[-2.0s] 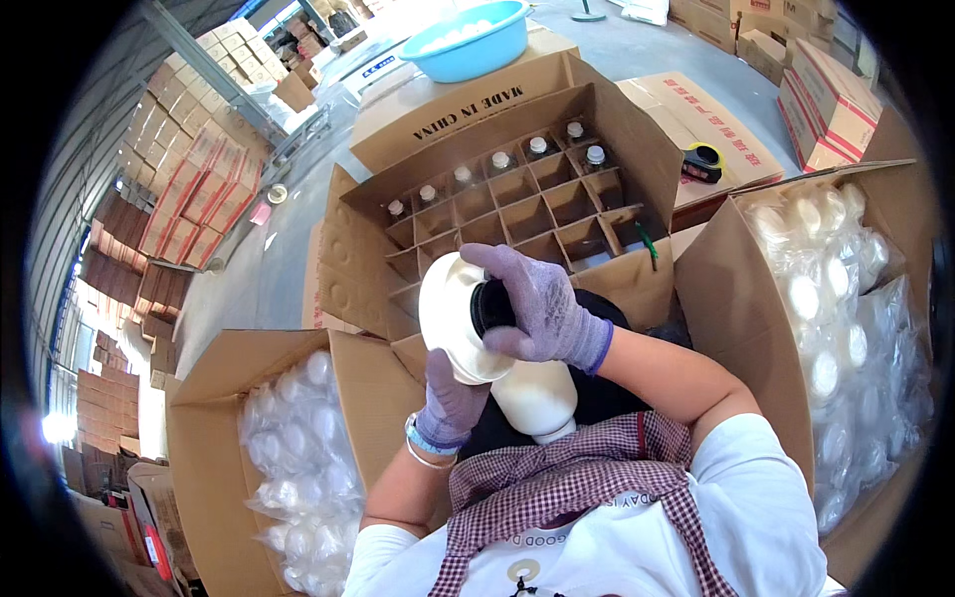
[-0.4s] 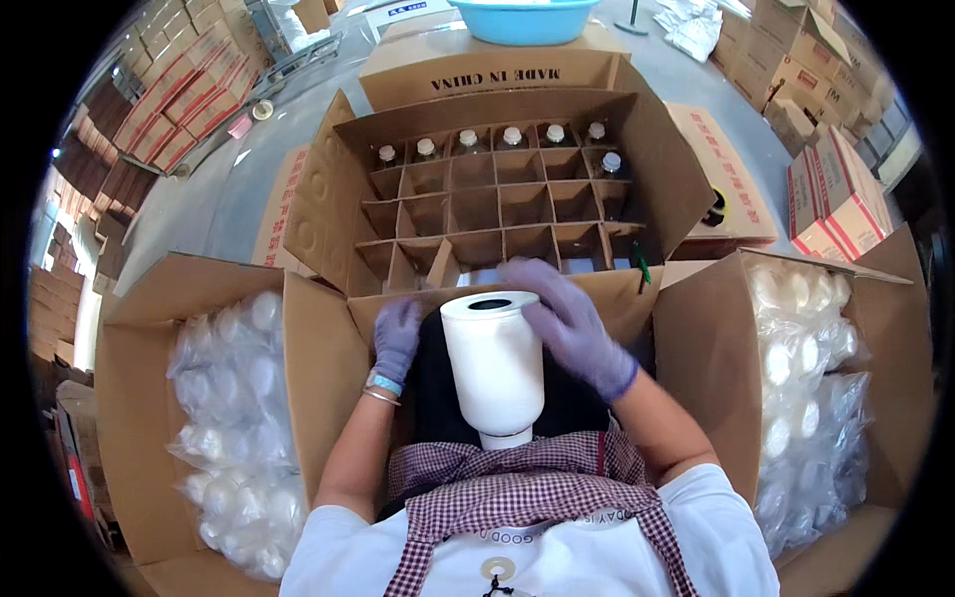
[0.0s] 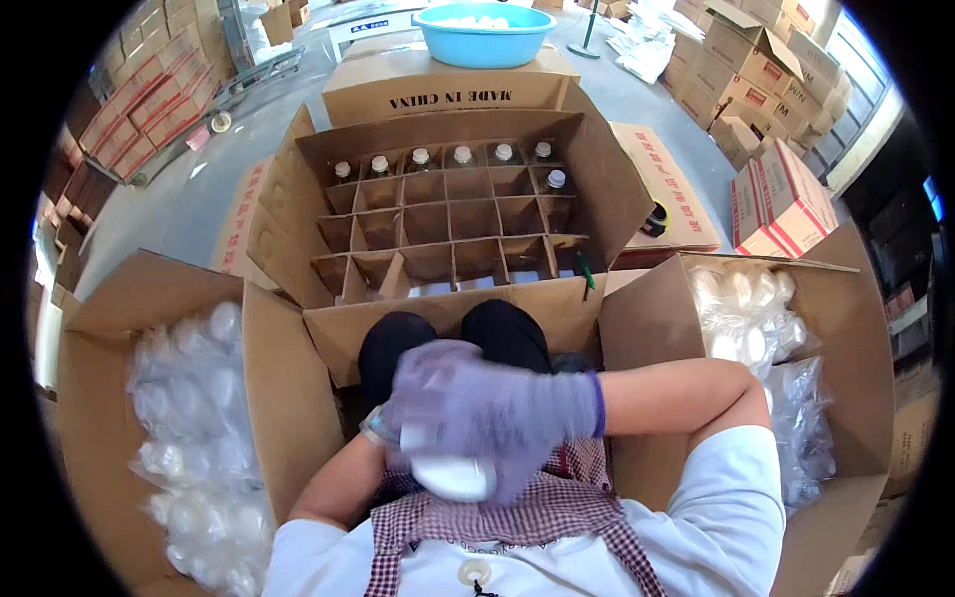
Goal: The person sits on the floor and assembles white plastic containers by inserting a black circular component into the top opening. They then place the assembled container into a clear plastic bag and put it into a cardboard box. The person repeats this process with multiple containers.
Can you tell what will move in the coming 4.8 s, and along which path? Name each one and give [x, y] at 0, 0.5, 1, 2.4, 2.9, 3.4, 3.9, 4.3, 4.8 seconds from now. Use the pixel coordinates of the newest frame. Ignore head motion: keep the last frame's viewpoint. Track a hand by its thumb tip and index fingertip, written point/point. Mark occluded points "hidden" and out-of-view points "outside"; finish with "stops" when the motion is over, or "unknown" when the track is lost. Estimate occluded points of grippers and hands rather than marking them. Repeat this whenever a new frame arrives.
white thermos flask: [452, 455] [503, 401] [479, 411] [488, 426] [497, 413] [498, 418] [450, 358] [435, 389] [439, 393]
white flask base with black disc: [490, 330] [525, 355] [491, 357] [527, 408] [527, 395] [532, 402] [495, 345] hidden hidden
green-handled tool: [585, 275] [585, 275] [585, 275] [555, 430] [582, 344] [547, 406] [573, 227] [582, 251] [592, 281]
left hand: [454, 372]/[472, 362] [502, 434]/[490, 372] [471, 411]/[448, 359] [466, 415]/[493, 377] [473, 441]/[465, 376] [475, 424]/[483, 373] [416, 385]/[404, 377] [474, 444]/[451, 431] [490, 437]/[464, 429]
right hand: [478, 492]/[399, 441] [494, 342]/[487, 338] [493, 384]/[464, 343] [561, 426]/[553, 415] [567, 366]/[564, 351] [560, 408]/[553, 392] [573, 239]/[575, 242] [607, 302]/[607, 291] [786, 349]/[798, 343]

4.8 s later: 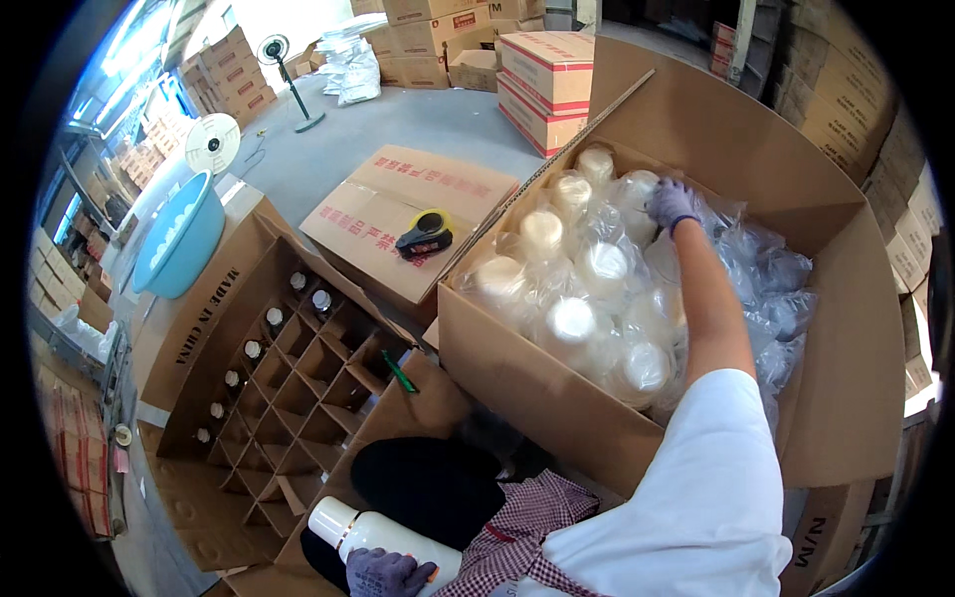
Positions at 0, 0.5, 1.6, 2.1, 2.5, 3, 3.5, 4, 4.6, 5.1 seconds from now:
white thermos flask: [388, 548] [394, 542] [404, 533] [404, 533] [402, 540] [627, 277] [612, 212] [624, 232] stops
clear plastic bag: [639, 201] [715, 30] [264, 475] [370, 548] [389, 561] [633, 295] [613, 200] [624, 230] stops
white thermos flask: [637, 201] [637, 201] [637, 201] [637, 201] [637, 201] [637, 201] [637, 201] [637, 201] [686, 154] [351, 520]
white flask cup lid: [640, 187] [640, 187] [640, 187] [640, 187] [640, 187] [640, 187] [640, 187] [640, 187] [763, 144] [419, 472]
left hand: [433, 565]/[407, 578] [421, 557]/[402, 532] [242, 501]/[244, 475] outside/[412, 596] outside [428, 563]/[405, 533] [421, 558]/[402, 531] [378, 568]/[362, 544] [388, 534]/[366, 505] [318, 591]/[284, 569]
right hand: [651, 205]/[657, 187] outside [302, 402]/[297, 397] [497, 563]/[480, 566] [355, 531]/[375, 492] [693, 274]/[701, 243] [648, 221]/[646, 214] [661, 185]/[653, 170] [747, 142]/[752, 119] [423, 499]/[384, 434]

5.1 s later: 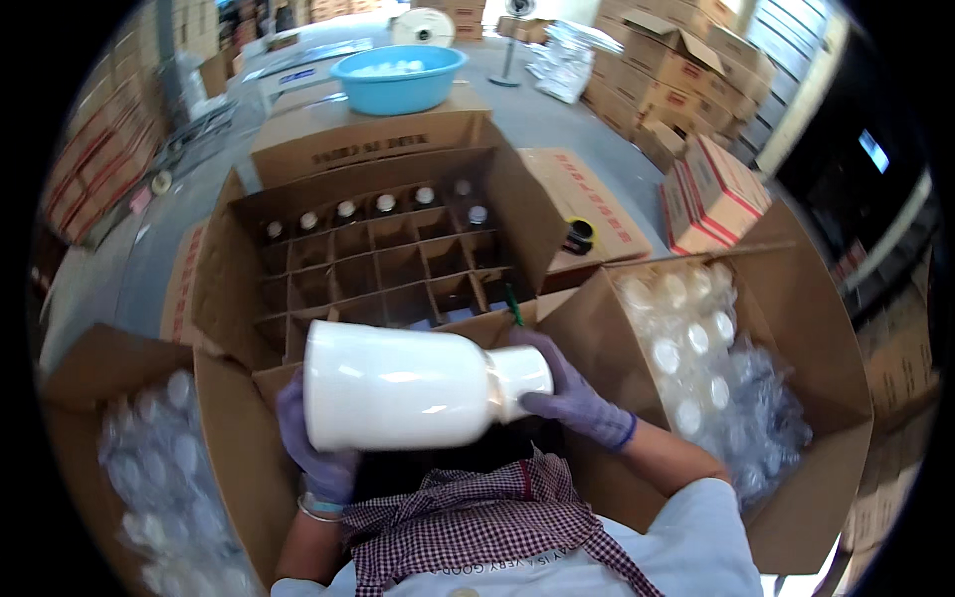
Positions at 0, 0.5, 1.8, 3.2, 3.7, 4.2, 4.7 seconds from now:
white thermos flask: [415, 387] [301, 382] [456, 374] [437, 437] [423, 419] [350, 476] [334, 466]
white flask cup lid: [519, 382] [439, 272] stops
white flask base with black disc: [312, 385] [226, 412] [359, 284] stops
glass flask liner: [477, 219] [477, 219] [477, 219] [477, 219] [345, 447] hidden hidden
left hand: [351, 426]/[317, 385] [241, 426]/[243, 411] [379, 266]/[354, 251] [359, 506]/[327, 447] [390, 470]/[341, 404] [369, 477]/[344, 412] [352, 475]/[327, 423]
right hand: [524, 400]/[516, 335] [392, 293]/[401, 256] [506, 423]/[545, 376] [488, 373]/[473, 356] [503, 364]/[481, 360] [402, 514]/[402, 423] [384, 467]/[359, 390]

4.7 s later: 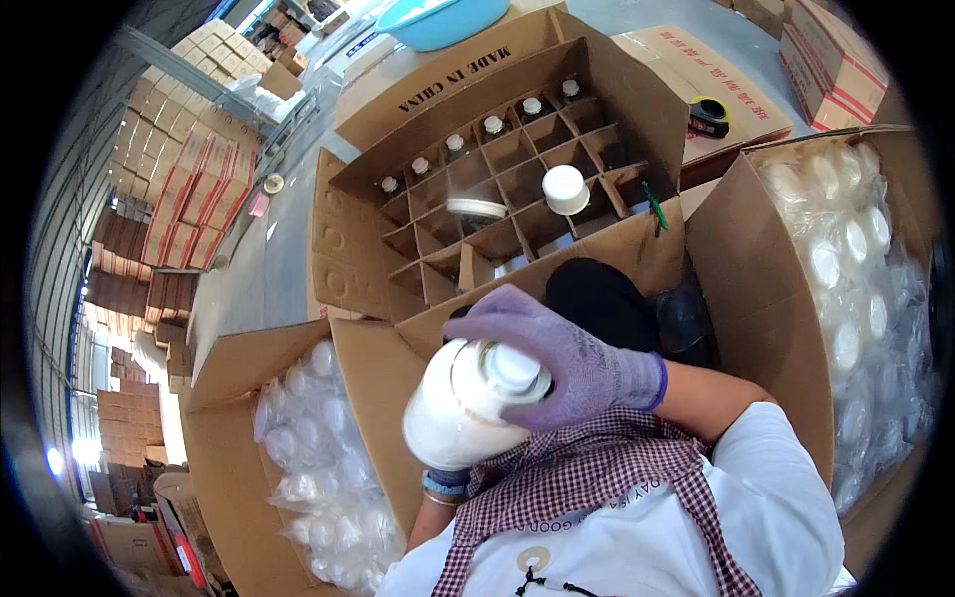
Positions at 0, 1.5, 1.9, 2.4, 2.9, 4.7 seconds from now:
white thermos flask: [466, 406] [428, 327] [431, 328] [415, 320] [512, 351] [536, 364]
white flask cup lid: [566, 190] [566, 191] [495, 297] [516, 311] hidden [561, 408]
white flask base with black disc: [476, 210] [476, 210] [476, 210] [476, 210] [474, 210] [453, 272]
left hand: [486, 412]/[463, 362] [385, 381]/[399, 349] [389, 379]/[393, 352] [368, 371]/[369, 353] [532, 374]/[533, 343] [511, 321]/[466, 270]
right hand: [495, 414]/[463, 337] [555, 194]/[540, 168] [510, 323]/[469, 280] [532, 355]/[516, 262] [495, 222]/[489, 188] [477, 225]/[461, 258]

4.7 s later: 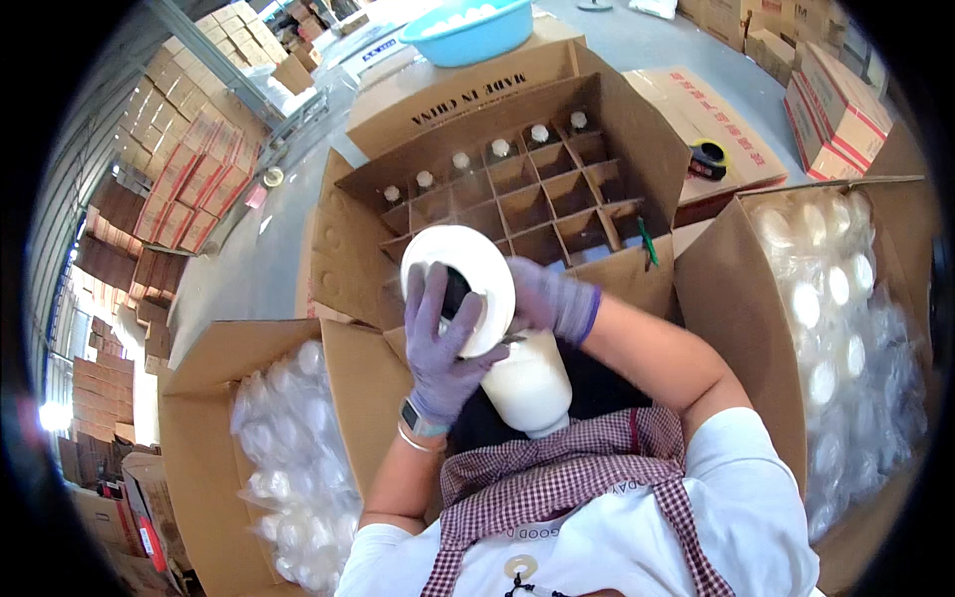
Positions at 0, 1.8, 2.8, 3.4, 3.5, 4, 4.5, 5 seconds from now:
green-handled tool: [648, 243] [648, 243] [648, 243] [623, 199] [596, 223] [563, 371] [605, 378] [617, 254]
white thermos flask: [527, 384] [557, 400] [554, 416] [539, 378] [546, 380] [567, 432] [566, 415] [538, 434]
white flask cup lid: [548, 427] hidden hidden [514, 453] hidden hidden hidden hidden
white flask base with black disc: [457, 290] [558, 344] [548, 375] [518, 332] [534, 344] [577, 430] [577, 387] [581, 437]
left hand: [506, 341]/[468, 289] [525, 388]/[509, 359] [537, 435]/[510, 394] [486, 393]/[501, 362] [491, 394]/[512, 366] [523, 416]/[558, 381] [530, 435]/[511, 394] [498, 440]/[500, 400]
right hand: [480, 247]/[461, 277] [553, 397]/[523, 356] [551, 409]/[520, 346] [612, 220]/[614, 213] [585, 249]/[580, 239] [609, 434]/[596, 428] [594, 398]/[599, 374] [598, 312]/[595, 294]

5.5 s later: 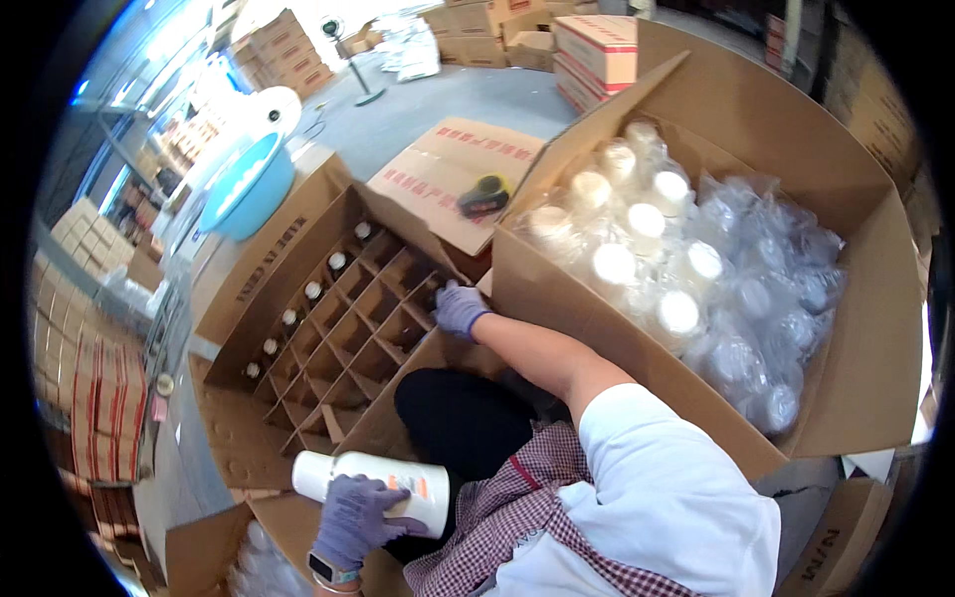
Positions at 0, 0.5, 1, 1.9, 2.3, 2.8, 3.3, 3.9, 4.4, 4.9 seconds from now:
white thermos flask: [376, 491] [427, 488] [438, 473] [456, 462] [456, 462] [456, 462] [441, 461] [703, 139] [699, 163] hidden
white flask cup lid: [313, 475] [377, 447] [390, 433] [381, 436] [377, 437] [377, 437] [372, 435] [748, 117] [704, 149] hidden
clear plastic bag: [642, 145] [646, 136] [690, 141] [320, 343] [308, 390] [387, 445] [423, 468] [717, 132] [701, 158] hidden
left hand: [422, 519]/[404, 497] [465, 489]/[446, 491] [470, 477]/[452, 483] [365, 398]/[346, 387] [280, 405]/[276, 398] [417, 504]/[404, 508] [460, 561]/[463, 551] [486, 505]/[476, 468] [468, 496]/[465, 460] [420, 493]/[410, 468]
right hand: [439, 313]/[444, 303] [637, 153]/[651, 152] [681, 94]/[687, 93] [231, 242]/[225, 252] [332, 355]/[323, 344] [464, 468]/[452, 457] [403, 455]/[429, 426] [757, 183]/[755, 163] [697, 193]/[704, 192] [620, 118]/[628, 108]

